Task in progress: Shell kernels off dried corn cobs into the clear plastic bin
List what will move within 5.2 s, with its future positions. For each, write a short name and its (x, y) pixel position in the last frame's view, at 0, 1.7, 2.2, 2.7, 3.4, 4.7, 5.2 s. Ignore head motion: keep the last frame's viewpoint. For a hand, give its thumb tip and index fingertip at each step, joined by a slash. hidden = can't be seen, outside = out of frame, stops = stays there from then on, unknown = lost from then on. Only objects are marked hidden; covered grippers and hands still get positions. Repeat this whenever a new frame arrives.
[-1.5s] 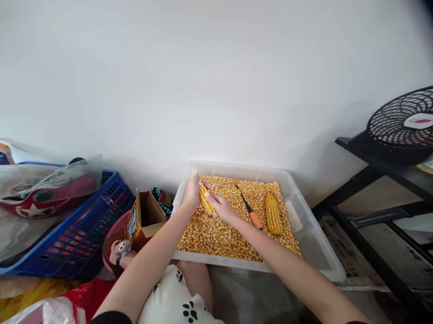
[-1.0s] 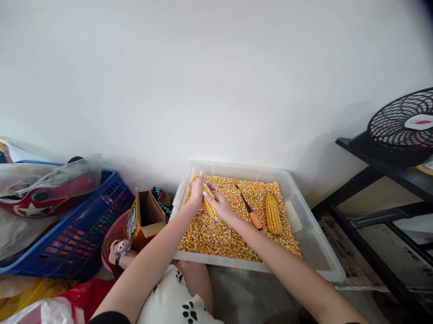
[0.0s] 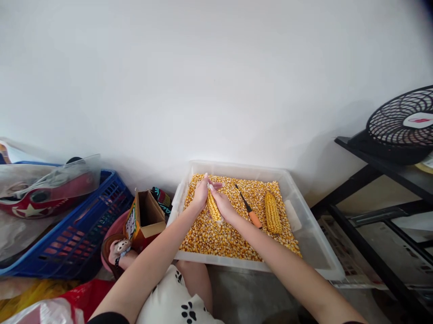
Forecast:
partly shelled corn cob: (213, 204) (229, 192) (229, 192) (227, 191) (215, 198) stops
left hand: (209, 174)/(212, 183) (234, 197)/(231, 187) (234, 200)/(232, 190) (230, 194)/(228, 188) unknown
right hand: (212, 188)/(204, 196) (231, 176)/(223, 183) (230, 177)/(225, 183) (226, 181)/(224, 184) (215, 185)/(209, 191) stops

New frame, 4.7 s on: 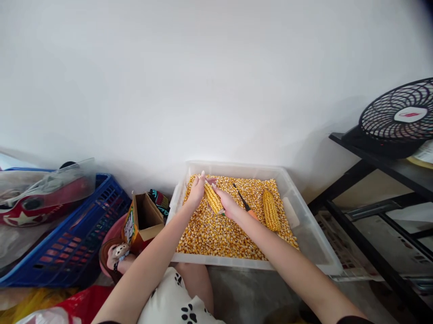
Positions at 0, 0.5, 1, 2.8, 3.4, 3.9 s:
partly shelled corn cob: (212, 198) (214, 199) (211, 196) (206, 193) (204, 196) (202, 196)
right hand: (213, 185)/(207, 191) (212, 186)/(206, 192) (212, 187)/(206, 192) (210, 188)/(204, 192) (208, 194)/(203, 194) (206, 196)/(200, 192)

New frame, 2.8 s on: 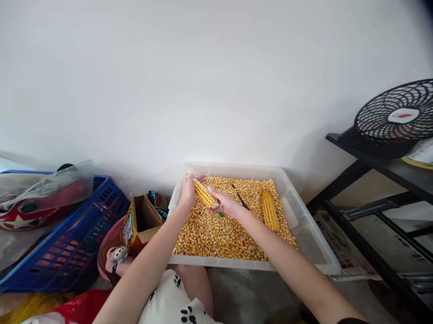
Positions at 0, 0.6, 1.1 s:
right hand: (209, 189)/(204, 194) (208, 195)/(202, 196) (206, 197)/(199, 194)

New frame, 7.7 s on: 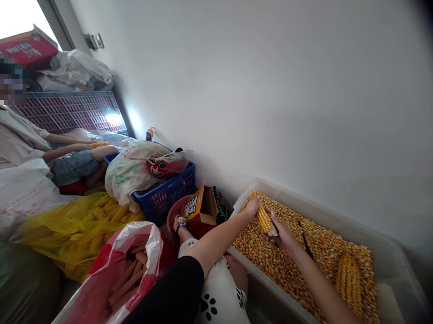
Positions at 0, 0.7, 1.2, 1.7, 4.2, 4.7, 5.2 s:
partly shelled corn cob: (266, 221) (268, 219) (268, 221) (268, 217) (275, 226) (277, 226) (273, 223)
right hand: (268, 216)/(262, 215) (268, 214)/(265, 223) (270, 211)/(261, 216) (274, 212)/(263, 212) (277, 208)/(266, 208) (277, 209)/(268, 207) (272, 210)/(266, 213)

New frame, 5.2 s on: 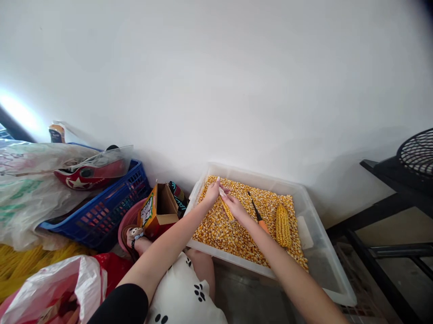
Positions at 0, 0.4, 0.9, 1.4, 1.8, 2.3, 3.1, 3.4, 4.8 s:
partly shelled corn cob: (226, 205) (226, 204) (225, 202) (225, 201) (224, 199) (223, 198) (221, 198) (219, 196) (224, 195)
left hand: (222, 178)/(224, 188) (218, 177)/(222, 187) (215, 177)/(221, 185) (215, 177)/(219, 184) (211, 178)/(218, 184) (210, 177)/(216, 182) (208, 176)/(212, 179) (207, 174)/(211, 178) (223, 168)/(219, 175)

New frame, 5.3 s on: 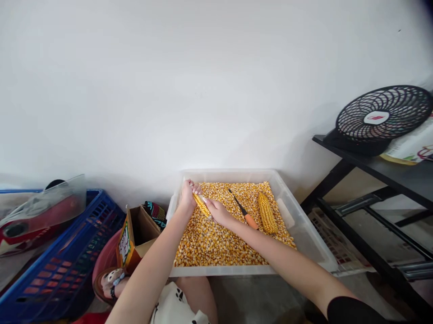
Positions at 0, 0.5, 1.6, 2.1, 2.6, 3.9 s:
left hand: (193, 180)/(190, 186) (193, 180)/(190, 187) (188, 181)/(187, 188) (184, 183)/(185, 190) (186, 182)/(185, 190) (194, 182)/(193, 189)
right hand: (204, 201)/(205, 210) (204, 198)/(201, 208) (208, 199)/(210, 209) (200, 210)/(196, 209) (199, 214)/(195, 207) (197, 216)/(197, 214)

